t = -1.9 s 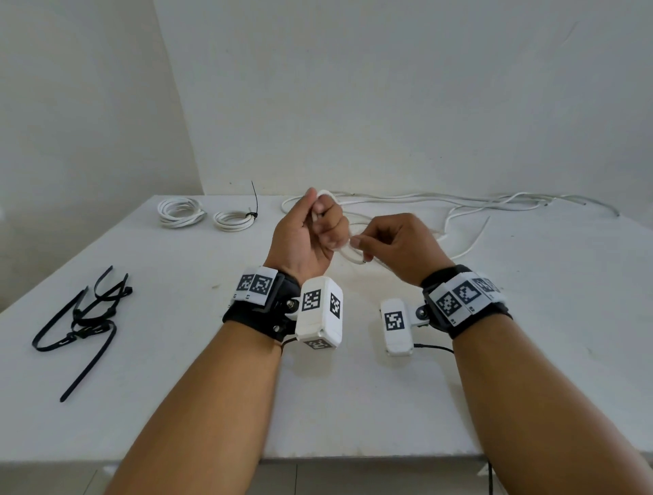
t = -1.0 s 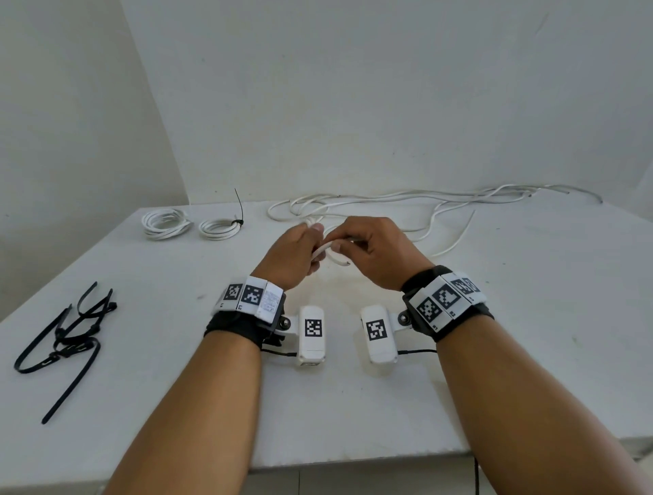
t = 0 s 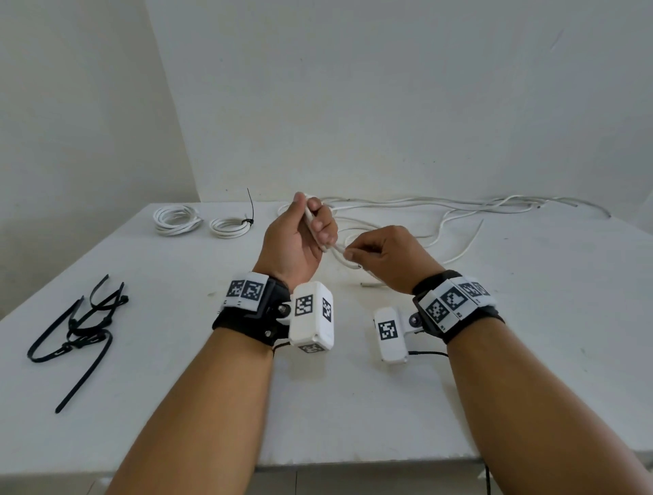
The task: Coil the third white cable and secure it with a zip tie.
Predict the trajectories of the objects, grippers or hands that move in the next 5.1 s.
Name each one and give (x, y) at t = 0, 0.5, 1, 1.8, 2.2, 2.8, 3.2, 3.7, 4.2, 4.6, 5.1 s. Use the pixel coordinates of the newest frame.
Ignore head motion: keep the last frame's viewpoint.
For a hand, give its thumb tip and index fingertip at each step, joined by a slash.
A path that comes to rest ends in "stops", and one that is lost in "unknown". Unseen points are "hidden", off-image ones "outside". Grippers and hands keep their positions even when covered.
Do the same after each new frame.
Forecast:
white cable: (329, 240) (272, 239) (339, 253) (343, 237) (342, 246) (347, 253) (333, 247) (308, 250) (83, 288) outside (86, 295)
black zip tie: (91, 369) (91, 369) (91, 369) (91, 369) (91, 369) (91, 369) (91, 369) (91, 369) (87, 374) (84, 378) (203, 319)
left hand: (302, 195)/(314, 212) (225, 210)/(239, 214) (332, 235)/(332, 260) (327, 214)/(309, 244) (336, 214)/(320, 247) (338, 221)/(345, 224) (319, 217)/(334, 217) (315, 193)/(310, 221) (74, 241)/(52, 262) outside (71, 252)/(50, 277)
right hand: (348, 250)/(352, 259) (332, 259)/(319, 248) (351, 243)/(336, 242) (353, 228)/(337, 215) (349, 231)/(339, 228) (359, 238)/(343, 228) (340, 241)/(348, 251) (314, 227)/(316, 228) (124, 292)/(140, 302) (80, 352)/(96, 357) (195, 313)/(199, 296)

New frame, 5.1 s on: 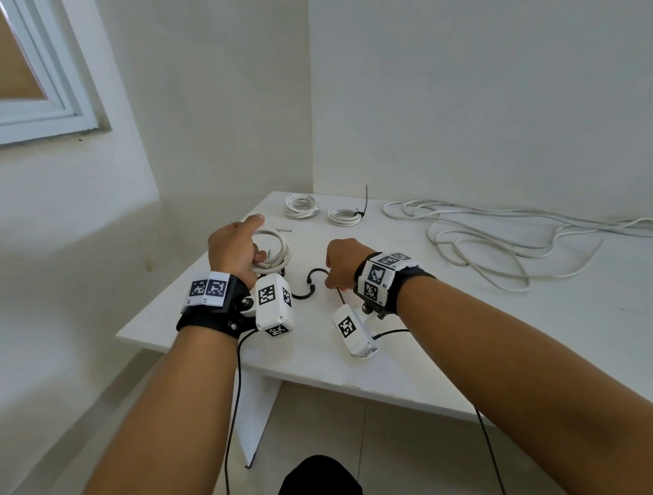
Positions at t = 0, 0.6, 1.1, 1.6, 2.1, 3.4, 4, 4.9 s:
white cable: (269, 250) (417, 246) (446, 275) (437, 269) (427, 266) (430, 272) (433, 274) (436, 276)
black zip tie: (335, 286) (443, 234) (451, 250) (439, 256) (430, 239) (442, 255) (446, 256) (451, 257)
left hand: (263, 218)/(252, 233) (421, 212)/(404, 224) (456, 241)/(447, 246) (440, 239)/(434, 247) (425, 235)/(422, 242) (434, 241)/(432, 245) (442, 242)/(438, 247) (444, 245)/(441, 250)
right hand: (331, 279)/(333, 267) (443, 235)/(446, 229) (451, 250)/(443, 241) (458, 246)/(441, 226) (440, 249)/(440, 245) (453, 240)/(456, 250) (452, 250)/(457, 257) (457, 249)/(455, 256)

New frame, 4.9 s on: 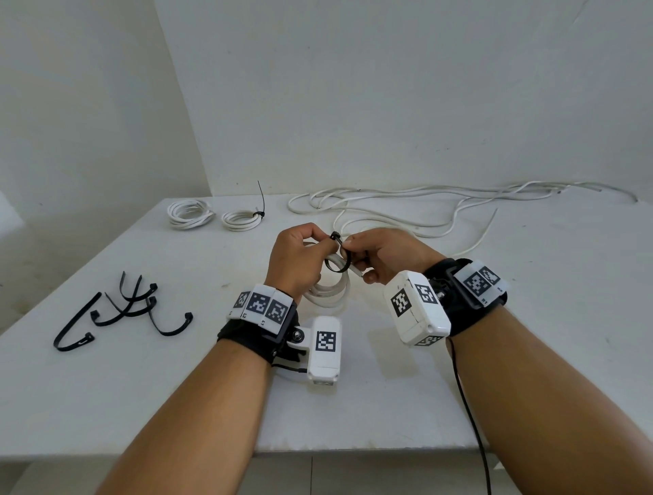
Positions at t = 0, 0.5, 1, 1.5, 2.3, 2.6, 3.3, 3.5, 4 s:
white cable: (328, 280) (328, 277) (329, 278) (341, 281) (350, 278) (350, 276) (203, 214) (171, 221) (168, 227)
black zip tie: (340, 255) (344, 251) (341, 244) (352, 242) (364, 224) (361, 221) (188, 183) (164, 191) (170, 211)
left hand: (332, 243)/(329, 249) (340, 239)/(341, 240) (338, 239)/(344, 243) (348, 239)/(352, 245) (361, 250)/(360, 250) (358, 247)/(352, 250) (191, 207)/(202, 191) (178, 217)/(173, 204) (168, 240)/(168, 227)
right hand: (343, 246)/(344, 254) (348, 239)/(347, 251) (344, 232)/(346, 249) (359, 214)/(363, 231) (365, 211)/(360, 227) (357, 215)/(353, 233) (245, 285)/(272, 265) (237, 309)/(276, 259) (241, 312)/(276, 256)

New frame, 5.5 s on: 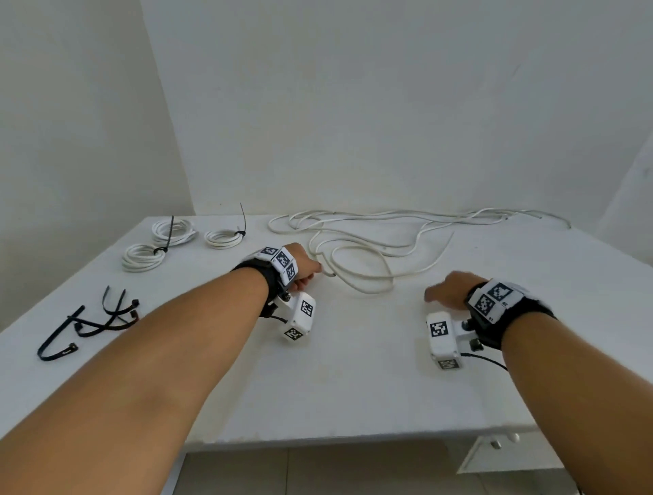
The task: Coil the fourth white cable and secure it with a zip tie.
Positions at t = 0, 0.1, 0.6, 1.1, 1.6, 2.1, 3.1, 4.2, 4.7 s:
white cable: (362, 260) (364, 258) (367, 256) (357, 245) (359, 232) (348, 224) (325, 249) (321, 273) (333, 258)
left hand: (321, 270)/(311, 280) (332, 271)/(312, 280) (297, 262)/(295, 267) (292, 265)/(292, 259) (325, 262)/(341, 253) (329, 261)/(336, 267) (297, 193)/(294, 217) (293, 221)/(296, 244) (322, 217)/(312, 250)
right hand: (425, 295)/(446, 289) (416, 299)/(435, 292) (408, 302)/(422, 297) (387, 249)/(364, 253) (342, 254)/(337, 263) (335, 241)/(337, 252) (343, 195)/(348, 183) (320, 247)/(319, 249) (336, 221)/(336, 223)

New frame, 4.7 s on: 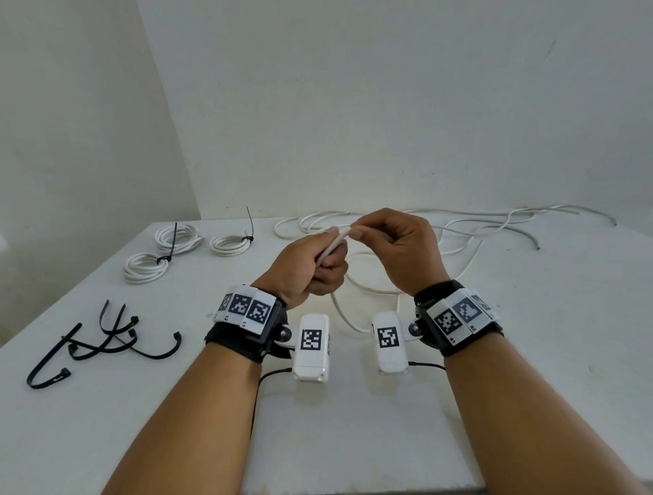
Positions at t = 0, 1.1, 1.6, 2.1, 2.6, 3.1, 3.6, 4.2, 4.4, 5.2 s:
white cable: (352, 278) (331, 293) (335, 294) (346, 285) (334, 280) (316, 274) (331, 277) (335, 261) (333, 249) (296, 264)
left hand: (336, 224)/(326, 263) (250, 210)/(264, 225) (330, 239)/(324, 273) (342, 227)/(329, 266) (294, 201)/(304, 225) (293, 207)/(299, 226) (326, 229)/(322, 264) (332, 234)/(302, 260) (312, 217)/(298, 254) (277, 209)/(285, 230)
right hand: (353, 227)/(354, 230) (324, 277)/(317, 278) (334, 257)/(340, 255) (365, 229)/(361, 229) (341, 257)/(340, 258) (328, 276)/(318, 272) (326, 261)/(327, 261) (374, 228)/(377, 232) (353, 238)/(357, 248) (321, 278)/(315, 280)

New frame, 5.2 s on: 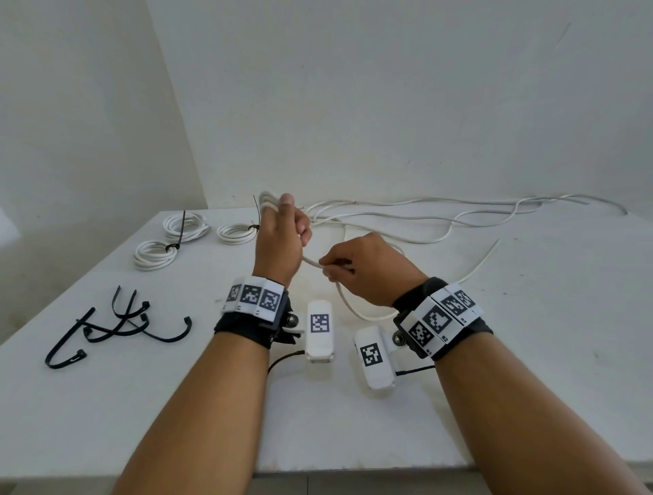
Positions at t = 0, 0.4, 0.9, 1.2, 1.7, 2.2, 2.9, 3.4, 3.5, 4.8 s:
white cable: (303, 250) (326, 237) (349, 248) (335, 267) (343, 261) (334, 253) (140, 292) (82, 316) (87, 315) (360, 277)
black zip tie: (169, 340) (169, 340) (169, 340) (169, 340) (169, 340) (169, 340) (169, 340) (152, 336) (158, 336) (363, 254)
left hand: (284, 195)/(293, 216) (332, 221)/(329, 248) (342, 202)/(350, 257) (346, 204)/(350, 264) (332, 187)/(346, 235) (335, 187)/(336, 203) (129, 247)/(108, 265) (66, 270)/(28, 297) (70, 268)/(35, 294) (355, 233)/(342, 246)
right hand: (328, 264)/(322, 267) (333, 257)/(331, 259) (328, 238)/(334, 230) (334, 222)/(334, 230) (342, 213)/(339, 220) (343, 195)/(335, 217) (199, 276)/(198, 288) (169, 344)/(179, 329) (183, 335)/(190, 325) (363, 241)/(362, 238)

